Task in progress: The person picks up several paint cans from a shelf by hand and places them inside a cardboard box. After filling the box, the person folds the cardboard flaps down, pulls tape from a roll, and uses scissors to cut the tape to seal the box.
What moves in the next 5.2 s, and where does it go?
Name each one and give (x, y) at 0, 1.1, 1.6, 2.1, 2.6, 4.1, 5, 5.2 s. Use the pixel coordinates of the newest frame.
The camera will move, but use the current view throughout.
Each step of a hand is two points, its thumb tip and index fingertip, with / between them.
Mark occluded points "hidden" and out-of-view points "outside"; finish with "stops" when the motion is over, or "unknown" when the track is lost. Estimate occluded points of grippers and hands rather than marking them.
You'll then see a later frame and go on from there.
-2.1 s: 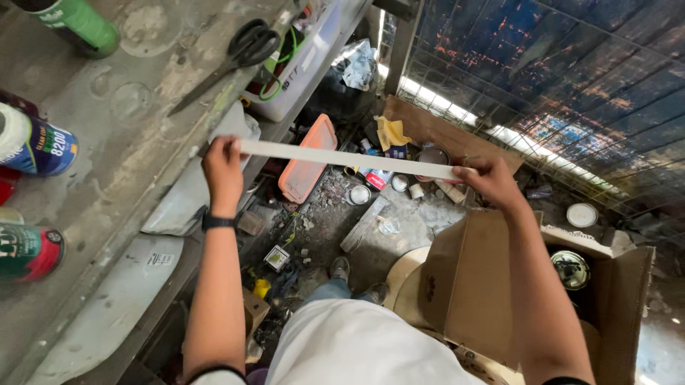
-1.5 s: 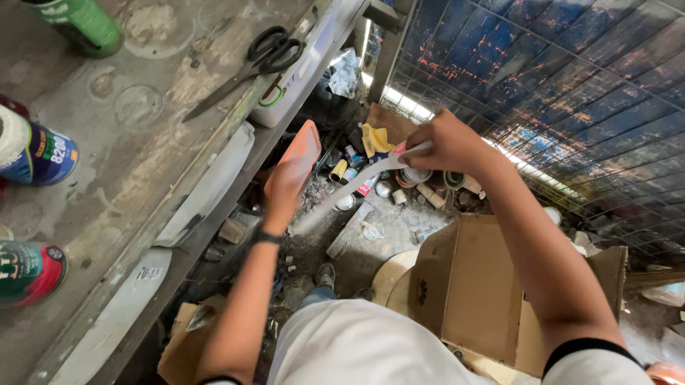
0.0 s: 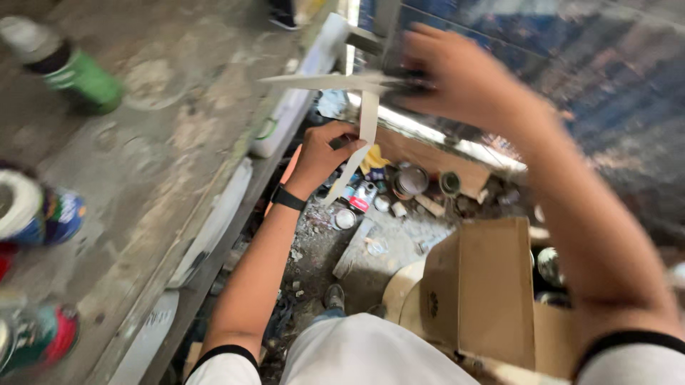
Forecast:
roll of masking tape: (369, 109) (566, 128) (564, 117) (501, 90) (452, 132) (645, 238) (370, 115) (280, 69)
strip of masking tape: (348, 171) (490, 194) (492, 194) (464, 176) hidden (547, 251) (332, 189) (306, 205)
black-handled scissors: (366, 81) (573, 196) (577, 194) (631, 215) (251, 104) (215, 129) stops
left hand: (362, 143)/(360, 132) (516, 162)/(525, 140) (520, 153)/(528, 140) (484, 133)/(483, 117) (444, 169)/(446, 153) (552, 253)/(557, 221) (328, 184)/(315, 171) (304, 193)/(292, 179)
right hand: (405, 105)/(409, 68) (588, 232)/(606, 216) (602, 218)/(613, 214) (614, 225)/(614, 189) (286, 138)/(296, 86) (645, 247)/(624, 235) (373, 142)/(366, 123) (296, 100)/(278, 84)

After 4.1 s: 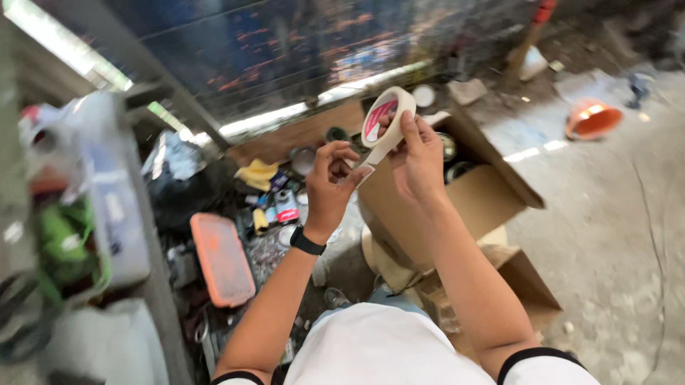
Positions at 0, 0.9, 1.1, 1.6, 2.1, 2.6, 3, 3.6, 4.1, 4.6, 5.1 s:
roll of masking tape: (387, 118) (62, 229) outside outside hidden hidden hidden hidden hidden hidden hidden
strip of masking tape: (361, 173) (166, 278) (158, 311) (216, 251) (467, 221) (654, 324) (641, 334) (664, 336) (577, 176) (479, 189) (466, 195)
cardboard box of paint cans: (447, 187) (447, 187) (447, 187) (447, 187) (447, 187) (417, 198) (430, 202) (429, 210) (429, 212) (439, 217) (439, 217)
left hand: (366, 171)/(345, 146) (157, 278)/(134, 279) (146, 304)/(122, 304) (227, 256)/(203, 245) (435, 241)/(434, 197) (425, 214)/(479, 180) (446, 229)/(493, 200) (439, 227)/(459, 214) (441, 226)/(447, 214) (436, 202)/(444, 205) (435, 177)/(442, 183)
right hand: (409, 114)/(393, 115) (130, 227)/(106, 216) (23, 252)/outside (203, 247)/(196, 224) (519, 227)/(532, 210) outside (613, 354)/(620, 357) (614, 341)/(622, 343) (579, 192)/(590, 189) (550, 178)/(543, 179) (533, 204)/(525, 201)

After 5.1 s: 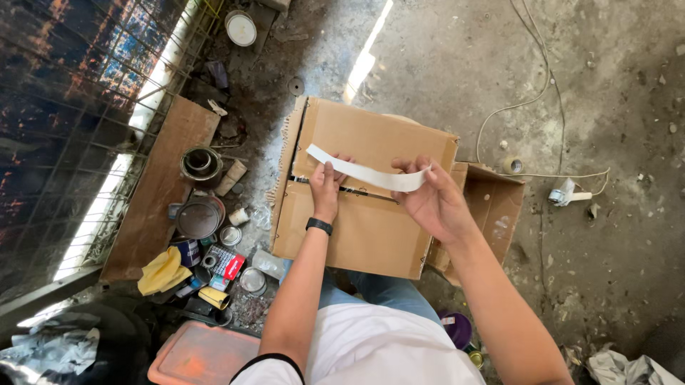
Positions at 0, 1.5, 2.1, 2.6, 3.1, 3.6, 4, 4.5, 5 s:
strip of masking tape: (367, 175) (373, 181) (371, 181) (364, 188) (360, 186) (365, 195) stops
left hand: (325, 163)/(337, 156) (315, 168)/(311, 165) (309, 172)/(303, 168) (301, 175)/(291, 171) (287, 175)/(284, 173) (333, 210)/(331, 183) (334, 220)/(327, 182) (332, 219)/(293, 184) (345, 228)/(328, 183)
right hand: (433, 170)/(425, 171) (432, 190)/(434, 191) (430, 191)/(434, 195) (426, 194)/(430, 198) (430, 196)/(433, 195) (430, 204)/(433, 195) (388, 218)/(388, 193) (375, 231)/(392, 194) (384, 232)/(406, 199)

